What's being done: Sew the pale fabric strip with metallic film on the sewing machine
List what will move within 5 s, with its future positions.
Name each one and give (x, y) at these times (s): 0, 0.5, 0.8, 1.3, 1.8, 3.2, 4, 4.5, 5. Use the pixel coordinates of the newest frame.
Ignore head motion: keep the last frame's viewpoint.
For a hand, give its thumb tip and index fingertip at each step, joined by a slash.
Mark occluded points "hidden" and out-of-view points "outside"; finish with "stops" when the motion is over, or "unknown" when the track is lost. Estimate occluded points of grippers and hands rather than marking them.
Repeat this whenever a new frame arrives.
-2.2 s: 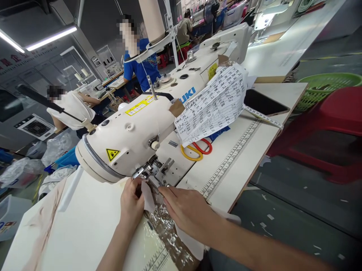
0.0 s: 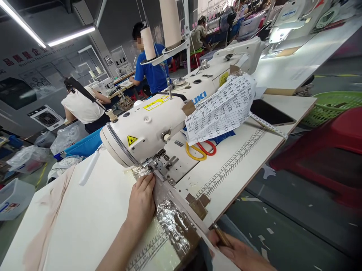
pale sheer fabric piece: (189, 215) (192, 220) (191, 222) (187, 220) (181, 220) (161, 218) (162, 208) (161, 207) (163, 210)
wooden-handled awl: hidden (214, 230) (202, 219) (193, 209) (183, 199) (163, 238) hidden hidden hidden
left hand: (146, 189)/(156, 177) (149, 190)/(159, 177) (148, 186)/(158, 178) (146, 186)/(157, 177) (145, 186)/(155, 175) (151, 176)/(155, 179) stops

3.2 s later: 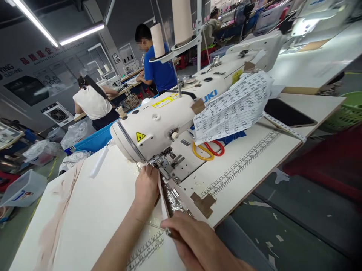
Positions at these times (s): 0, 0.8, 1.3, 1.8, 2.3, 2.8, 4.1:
pale sheer fabric piece: (166, 214) (167, 205) (166, 204) (168, 206) (167, 205) (167, 204) (164, 202)
left hand: (156, 173)/(160, 177) (153, 171)/(155, 173) (153, 172)/(155, 173) (154, 172)/(156, 173) (152, 175)/(153, 171) stops
right hand: (184, 237)/(167, 232) (177, 190)/(170, 184) (177, 189)/(171, 183) (177, 189)/(171, 183) (181, 192)/(171, 184) stops

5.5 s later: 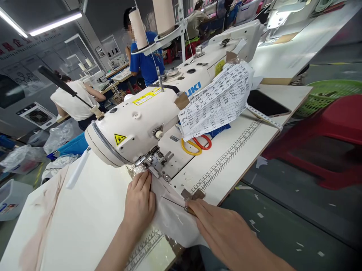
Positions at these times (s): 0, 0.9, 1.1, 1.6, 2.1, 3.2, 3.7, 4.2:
pale sheer fabric piece: (171, 211) (174, 210) (173, 211) (166, 203) (163, 200) (153, 184) (150, 180) (148, 177)
wooden-handled awl: (187, 209) (179, 204) (177, 203) (171, 197) (168, 197) (183, 194) (186, 193) (180, 206)
left hand: (148, 188)/(152, 174) (157, 197)/(161, 179) (156, 196)/(160, 179) (150, 188)/(152, 173) (155, 191)/(156, 178) (158, 195)/(159, 181) (156, 195)/(158, 179) (153, 189)/(154, 175)
right hand: (207, 218)/(188, 209) (199, 212)/(183, 209) (197, 211)/(181, 206) (188, 204)/(174, 202) (183, 204)/(171, 201) (190, 198)/(179, 195) (190, 196)/(180, 191) (175, 201)/(162, 197)

